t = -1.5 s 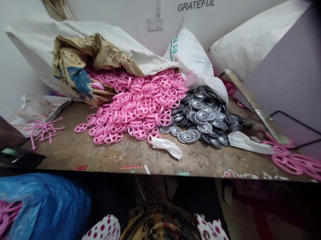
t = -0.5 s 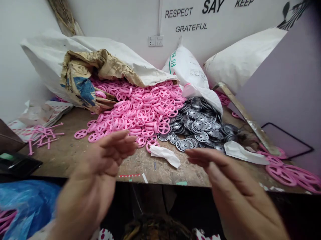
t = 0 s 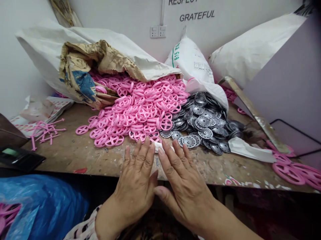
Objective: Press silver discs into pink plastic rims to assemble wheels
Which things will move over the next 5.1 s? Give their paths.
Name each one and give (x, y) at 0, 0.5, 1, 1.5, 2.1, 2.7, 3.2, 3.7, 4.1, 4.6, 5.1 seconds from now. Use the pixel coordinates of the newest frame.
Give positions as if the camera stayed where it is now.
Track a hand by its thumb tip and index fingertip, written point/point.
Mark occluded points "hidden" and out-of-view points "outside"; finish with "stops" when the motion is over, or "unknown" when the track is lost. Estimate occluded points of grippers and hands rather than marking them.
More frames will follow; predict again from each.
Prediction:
crumpled white tissue: (159, 147) (159, 147) (159, 147) (159, 147) (159, 147) (159, 147) (159, 147) (159, 147) (157, 147) (203, 141) (218, 132)
left hand: (154, 171)/(157, 147) (149, 168)/(148, 149) (148, 168)/(149, 153) stops
right hand: (155, 185)/(158, 150) (144, 181)/(147, 151) (142, 178)/(147, 152) stops

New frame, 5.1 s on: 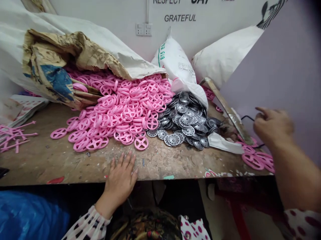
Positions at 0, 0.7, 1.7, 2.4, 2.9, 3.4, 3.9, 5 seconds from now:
crumpled white tissue: (196, 130) (214, 117) stops
pink plastic rim: (141, 143) (141, 143) (133, 149) (128, 156) (132, 157) (134, 166) hidden hidden
silver disc: (162, 135) (162, 135) (156, 136) (150, 148) (132, 159) (134, 168) hidden hidden
pink plastic rim: hidden (126, 139) (126, 139) (126, 139) (126, 139) (126, 139) (126, 139) (133, 160)
silver disc: (152, 133) (152, 133) (152, 133) (152, 133) (152, 133) (152, 133) (152, 133) (134, 162)
left hand: (135, 170)/(136, 156) (135, 170)/(136, 156) (136, 156)/(139, 155) (120, 157)/(121, 155) (127, 156)/(127, 154) (133, 162)/(132, 163) (124, 156)/(128, 150) (131, 158)/(129, 157)

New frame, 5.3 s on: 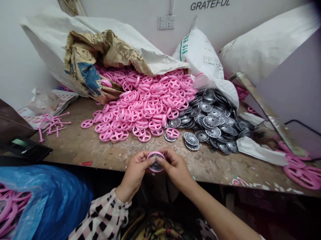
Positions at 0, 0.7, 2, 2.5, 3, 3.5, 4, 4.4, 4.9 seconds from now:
pink plastic rim: (173, 133) (172, 132) (167, 144) (165, 150) (164, 151) (162, 161) hidden hidden hidden
silver disc: (170, 138) (168, 137) (162, 153) (164, 154) (164, 154) (162, 163) hidden hidden hidden
pink plastic rim: (144, 135) (146, 137) (149, 146) (149, 145) (149, 145) (149, 145) (150, 147) (151, 145) (156, 152)
silver disc: hidden hidden hidden (191, 138) (191, 138) (191, 138) (191, 138) (186, 137) (156, 155)
left hand: (157, 157)/(154, 157) (144, 142)/(146, 144) (152, 155)/(151, 146) (162, 155)/(156, 150) (164, 153)/(162, 147) (163, 162)/(163, 158) (149, 152)/(145, 145) (153, 150)/(148, 140) (157, 155)/(156, 148)
right hand: (157, 158)/(156, 156) (170, 138)/(170, 133) (171, 138)/(168, 141) (168, 145)/(165, 148) (167, 153)/(165, 146) (163, 160)/(162, 161) (174, 156)/(169, 152) (188, 140)/(188, 139) (162, 151)/(160, 148)

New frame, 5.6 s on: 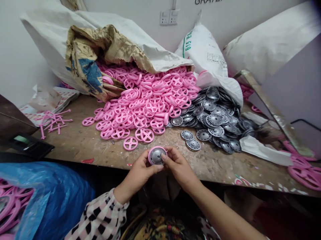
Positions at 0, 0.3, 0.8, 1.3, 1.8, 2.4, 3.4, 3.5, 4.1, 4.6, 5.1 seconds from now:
pink plastic rim: (157, 156) (157, 153) (158, 162) (159, 186) hidden hidden hidden hidden hidden hidden hidden
silver disc: (158, 157) (157, 154) (159, 165) (159, 188) hidden hidden hidden hidden hidden hidden hidden
pink plastic rim: (131, 143) (131, 143) (131, 143) (131, 143) (130, 142) (156, 162) (157, 167) (156, 182) hidden hidden hidden
silver disc: (194, 145) (194, 145) (194, 145) (194, 145) (193, 141) (157, 160) (157, 171) (156, 185) hidden hidden hidden
pink plastic rim: hidden hidden hidden hidden hidden (134, 140) (134, 140) (134, 140) (136, 140) (157, 157) (157, 166)
silver disc: (188, 135) (188, 135) (188, 135) (188, 135) (188, 135) (188, 135) (188, 135) (188, 135) (184, 132) (160, 157) (157, 169)
left hand: (163, 162)/(159, 152) (157, 155)/(156, 149) (156, 159)/(161, 157) (132, 148)/(134, 145) (132, 147)/(132, 147) (151, 166)/(152, 159) (155, 166)/(155, 159) (146, 160)/(147, 153) (136, 145)/(136, 145) (155, 154)/(154, 151) (158, 161)/(153, 160)
right hand: (160, 154)/(160, 152) (160, 157)/(163, 158) (161, 159)/(157, 155) (165, 175)/(159, 168) (193, 146)/(192, 143) (158, 151)/(156, 151) (157, 166)/(157, 166) (156, 177)/(154, 176) (183, 134)/(184, 130) (163, 152)/(159, 149) (160, 158)/(156, 158)

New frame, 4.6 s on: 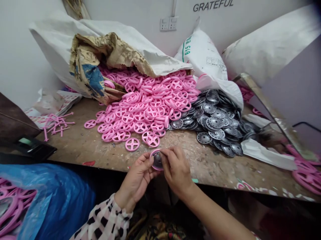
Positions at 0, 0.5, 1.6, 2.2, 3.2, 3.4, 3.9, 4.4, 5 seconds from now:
pink plastic rim: (156, 160) (156, 169) hidden hidden hidden hidden hidden hidden hidden
silver disc: (158, 160) (156, 171) hidden hidden hidden hidden hidden hidden hidden
pink plastic rim: (132, 144) (132, 144) (146, 154) (159, 166) (159, 164) (159, 163) (159, 164) (162, 164) (161, 167)
silver disc: (177, 124) (177, 124) (174, 130) (159, 156) (160, 164) (160, 164) (160, 166) (163, 167) (161, 170)
left hand: (154, 157)/(154, 154) (158, 164)/(152, 163) (148, 159)/(144, 147) (154, 160)/(151, 154) (157, 171)/(158, 158) (158, 173)/(157, 157) (162, 169)/(159, 159) (163, 169)/(162, 161) (163, 170)/(161, 163)
right hand: (162, 155)/(159, 152) (159, 161)/(156, 161) (177, 131)/(175, 131) (164, 152)/(162, 149) (160, 160)/(160, 151) (160, 160)/(158, 154) (161, 162)/(160, 156) (163, 162)/(159, 160) (162, 164)/(159, 163)

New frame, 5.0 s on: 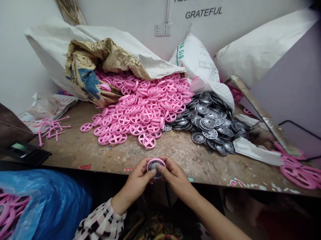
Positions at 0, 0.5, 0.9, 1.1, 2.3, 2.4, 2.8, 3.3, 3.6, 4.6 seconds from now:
pink plastic rim: (156, 167) (154, 183) hidden hidden hidden hidden hidden hidden hidden hidden
silver disc: (156, 170) (155, 185) hidden hidden hidden hidden hidden hidden hidden hidden
pink plastic rim: (149, 142) (149, 142) (149, 142) (149, 142) (152, 153) (153, 152) (152, 152) (148, 149) stops
silver disc: hidden hidden hidden hidden (180, 135) (182, 133) (163, 163) (180, 163) (246, 166) (193, 167)
left hand: (159, 170)/(157, 164) (149, 158)/(147, 150) (145, 152)/(146, 145) (146, 150)/(148, 142) (152, 154)/(150, 147) (155, 157)/(151, 144) (152, 156)/(151, 142) (150, 154)/(145, 141) (147, 153)/(147, 143) (149, 150)/(149, 149)
right hand: (158, 165)/(155, 164) (155, 178)/(150, 175) (192, 145)/(197, 136) (199, 138)/(213, 129) (182, 138)/(180, 135) (184, 135)/(181, 133) (166, 162)/(163, 161) (187, 166)/(182, 164) (250, 171)/(247, 163) (197, 166)/(193, 161)

